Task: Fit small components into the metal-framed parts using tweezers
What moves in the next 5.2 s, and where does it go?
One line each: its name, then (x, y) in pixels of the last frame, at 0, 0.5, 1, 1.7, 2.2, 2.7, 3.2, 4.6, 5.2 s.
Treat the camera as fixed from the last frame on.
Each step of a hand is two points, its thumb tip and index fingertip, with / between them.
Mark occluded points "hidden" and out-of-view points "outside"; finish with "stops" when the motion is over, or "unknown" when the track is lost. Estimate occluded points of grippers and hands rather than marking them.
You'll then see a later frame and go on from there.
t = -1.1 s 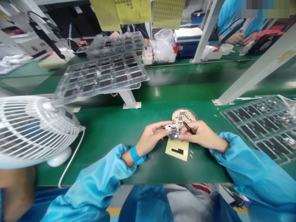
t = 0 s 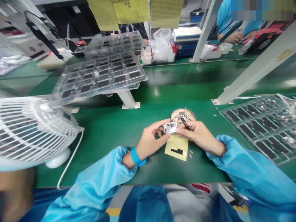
small white metal-framed part: (170, 128) (170, 128) (170, 127) (171, 129) (171, 130) (172, 131) (173, 136) (174, 138) (175, 139)
black tweezers: (185, 125) (185, 124) (188, 124) (188, 126) (183, 126) (182, 127) (196, 127) (188, 122) (190, 124)
left hand: (171, 135)/(170, 120) (171, 133)/(170, 121) (172, 133)/(169, 120) (174, 135)/(172, 123) (174, 135)/(173, 125) (174, 135)/(175, 126) (174, 139)/(176, 130) stops
right hand: (176, 130)/(177, 133) (174, 129)/(176, 132) (176, 129)/(180, 127) (174, 131)/(174, 125) (172, 133)/(174, 128) (173, 130)/(175, 130) (189, 129)/(190, 127) (186, 121)/(185, 123) (187, 123)/(187, 125)

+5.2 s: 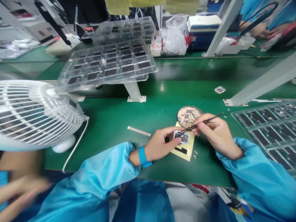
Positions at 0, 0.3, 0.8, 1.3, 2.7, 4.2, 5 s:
small white metal-framed part: (181, 138) (179, 133) (179, 130) (179, 128) (171, 113) (166, 90) (166, 90)
black tweezers: (200, 124) (213, 121) (191, 128) (188, 123) (205, 114) (191, 128) (209, 134)
white flat ribbon cable: (139, 131) (139, 131) (139, 131) (139, 131) (139, 131) (150, 133) hidden
left hand: (182, 140)/(185, 130) (181, 135)/(183, 127) (179, 133)/(182, 126) (178, 129)/(180, 123) (170, 113)/(172, 107) (148, 134)/(145, 131) (196, 139)/(192, 133)
right hand: (197, 122)/(196, 124) (200, 121)/(198, 125) (178, 132)/(180, 133) (175, 126)/(182, 130) (198, 114)/(196, 115) (185, 129)/(183, 129) (198, 139)/(197, 135)

